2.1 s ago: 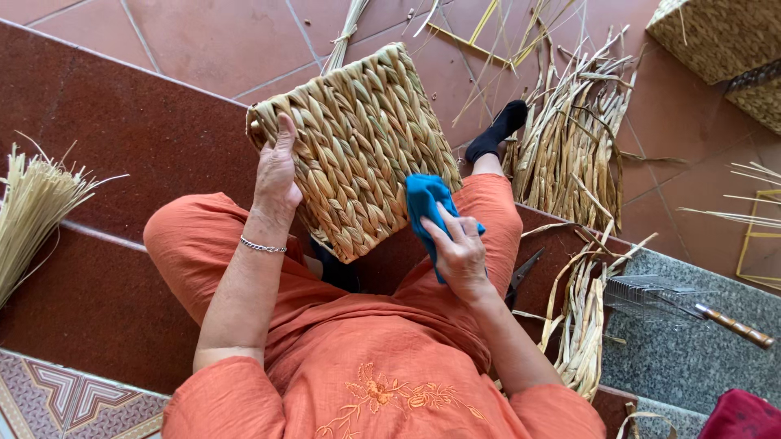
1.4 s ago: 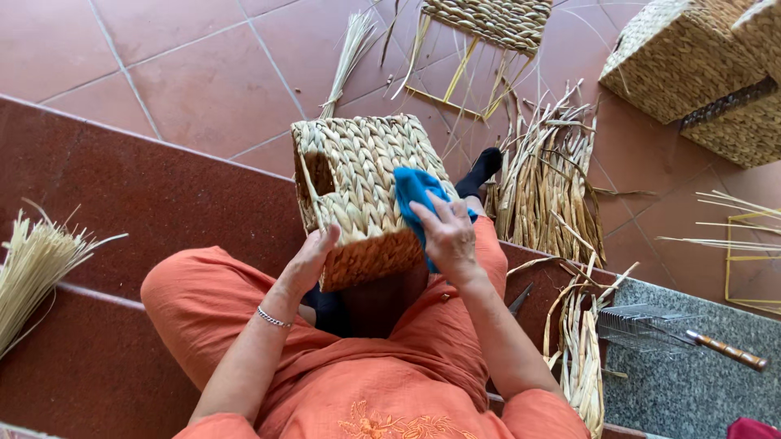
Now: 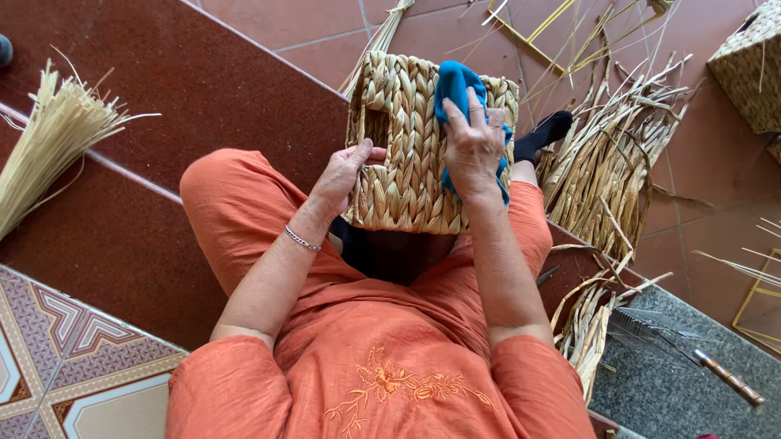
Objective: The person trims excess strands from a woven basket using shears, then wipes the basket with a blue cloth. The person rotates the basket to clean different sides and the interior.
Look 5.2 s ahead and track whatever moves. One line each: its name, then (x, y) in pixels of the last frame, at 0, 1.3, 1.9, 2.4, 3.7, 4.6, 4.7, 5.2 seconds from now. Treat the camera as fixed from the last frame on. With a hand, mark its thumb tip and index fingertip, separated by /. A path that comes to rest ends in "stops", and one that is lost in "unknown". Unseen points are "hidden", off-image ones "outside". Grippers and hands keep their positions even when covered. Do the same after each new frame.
woven basket with handle slots: (427, 144) (436, 168) (429, 163) (434, 165) (442, 122) (423, 136) stops
blue cloth: (461, 107) (450, 156) (483, 148) (476, 243) (552, 200) (478, 145) (468, 186) (460, 119)
left hand: (369, 139)/(387, 152) (385, 96)/(395, 101) (389, 91)/(396, 92) (391, 84)/(398, 94) (398, 176)/(402, 169) (377, 155)/(382, 150) (371, 148)/(381, 144) (370, 143)/(383, 136)
right hand: (447, 128)/(443, 106) (436, 179)/(422, 154) (478, 169)/(467, 150) (466, 264)/(455, 241) (542, 199)/(552, 182) (447, 155)/(443, 127) (441, 197)/(428, 175) (409, 116)/(409, 87)

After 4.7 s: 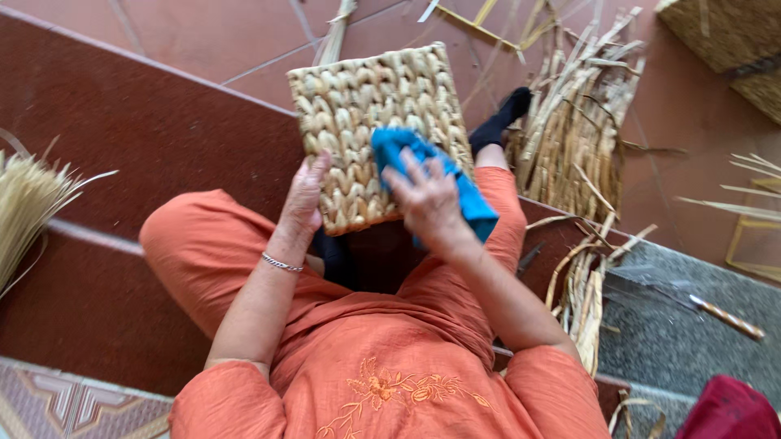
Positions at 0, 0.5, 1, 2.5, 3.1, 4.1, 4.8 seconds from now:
woven basket with handle slots: (378, 132) (378, 135) (389, 121) (374, 131) (382, 139) (383, 129) (429, 144)
blue cloth: (427, 173) (406, 107) (400, 189) (402, 184) (427, 149) (480, 230) (499, 202)
left hand: (325, 154)/(336, 147) (321, 149)/(336, 138) (316, 143)/(334, 138) (338, 165)/(347, 161) (341, 183)/(347, 173) (336, 161)/(345, 151) (390, 135)/(387, 116)
right hand: (404, 189)/(385, 170) (353, 114)/(346, 85) (373, 213)/(357, 194) (404, 204)/(379, 186) (424, 179)/(401, 157) (471, 232)/(472, 207) (492, 175)/(512, 135)

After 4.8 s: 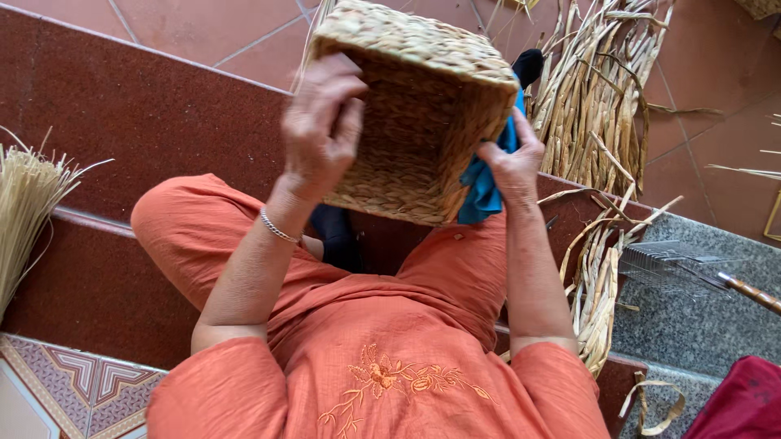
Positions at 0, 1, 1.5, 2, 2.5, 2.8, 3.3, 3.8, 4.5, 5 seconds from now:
woven basket with handle slots: (409, 112) (424, 133) (428, 129) (431, 140) (432, 140) (425, 137) (423, 140) (426, 144) (426, 140) (425, 154)
blue cloth: (491, 171) (510, 114) (496, 175) (490, 142) (411, 185) (412, 209) (370, 195) (378, 135) (403, 121) (388, 223)
left hand: (365, 104)/(358, 82) (355, 112)/(342, 35) (373, 103)/(369, 29) (386, 94)/(365, 39) (374, 95)/(348, 49) (362, 101)/(332, 59) (358, 105)/(330, 55) (321, 84)/(333, 54) (325, 73)/(338, 51) (338, 69)/(343, 60)
right hand: (481, 142)/(502, 97) (445, 141)/(434, 122) (442, 183)/(448, 177) (443, 142)/(451, 128) (390, 166)/(388, 143) (405, 204)/(389, 185) (362, 189)/(357, 155) (384, 126)/(388, 103) (402, 123)/(404, 102) (380, 193)/(370, 170)

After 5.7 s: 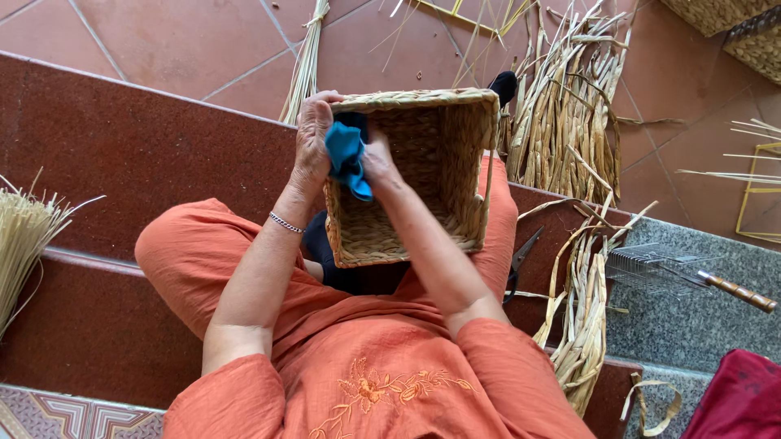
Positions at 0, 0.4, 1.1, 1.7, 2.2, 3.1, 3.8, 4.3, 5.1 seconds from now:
woven basket with handle slots: (410, 173) (408, 171) (406, 164) (409, 161) (411, 166) (410, 172) (413, 172) (401, 111) outside
blue cloth: (348, 152) (370, 156) (377, 169) (394, 152) (426, 199) (375, 213) (402, 222) (428, 170) outside
left hand: (327, 103)/(342, 98) (334, 105)/(342, 99) (345, 122)/(338, 101) (348, 121)/(345, 101) (347, 118)/(343, 100) (342, 122)/(341, 103) (342, 119)/(341, 102) (334, 61)/(335, 45) outside
right hand: (348, 136)/(346, 125) (381, 135)/(388, 118) (379, 161)/(369, 133) (390, 156)/(388, 129) (398, 190)/(396, 187) (367, 198)/(359, 195) (399, 221)/(380, 217) (429, 169)/(411, 157) (316, 10)/outside

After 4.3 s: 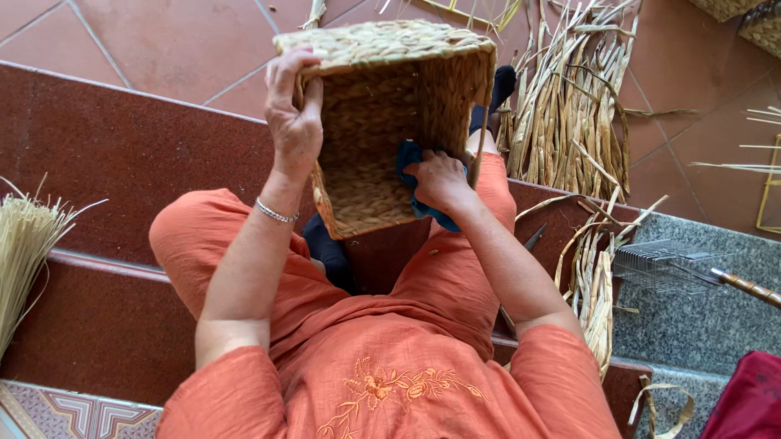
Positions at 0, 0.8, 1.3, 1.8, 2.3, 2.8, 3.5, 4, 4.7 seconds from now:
woven basket with handle slots: (390, 124) outside outside outside outside outside outside outside outside
blue cloth: (422, 183) outside outside outside outside outside outside outside outside
left hand: (318, 75)/(317, 58) outside outside outside (188, 85)/(174, 65) (243, 88)/(249, 92) unknown
right hand: (423, 183)/(404, 171) (309, 26)/outside outside (280, 4)/outside outside outside outside outside outside

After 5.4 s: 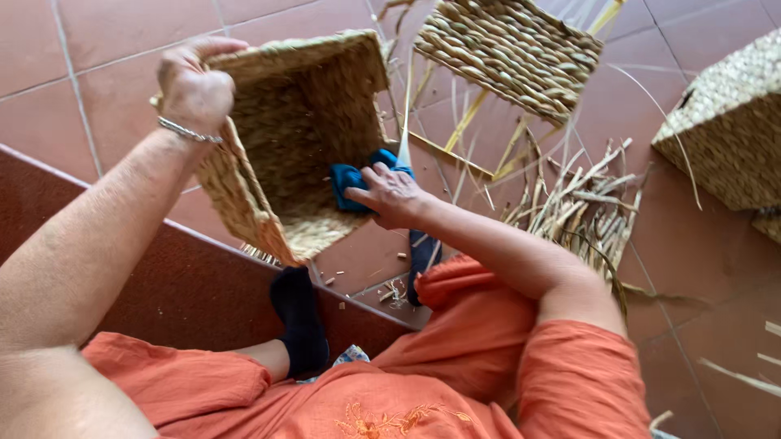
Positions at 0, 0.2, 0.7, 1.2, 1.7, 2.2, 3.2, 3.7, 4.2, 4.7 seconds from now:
woven basket with handle slots: (293, 144) (392, 171) (465, 127) (473, 127) (463, 113) (460, 118) (457, 151) (428, 152) (409, 127) (403, 128)
blue cloth: (366, 180) (445, 214) (505, 180) (427, 182) (465, 151) (499, 143) (523, 215) (517, 219) (466, 234) (435, 88)
left hand: (217, 79)/(244, 48) (325, 124)/(351, 95) (414, 92)/(447, 71) (443, 101)/(445, 89) (430, 95)/(431, 85) (436, 99)/(436, 90) (416, 90)/(420, 86) (357, 99)/(353, 87) (388, 121)/(403, 125) (356, 132)/(368, 126)
right hand: (378, 218)/(348, 195) (445, 254)/(418, 222) (484, 224)/(481, 179) (424, 170)/(429, 151) (446, 161)/(449, 148) (461, 151)/(461, 135) (527, 218)/(529, 193) (514, 221)/(522, 194) (460, 236)/(448, 215) (437, 129)/(427, 90)

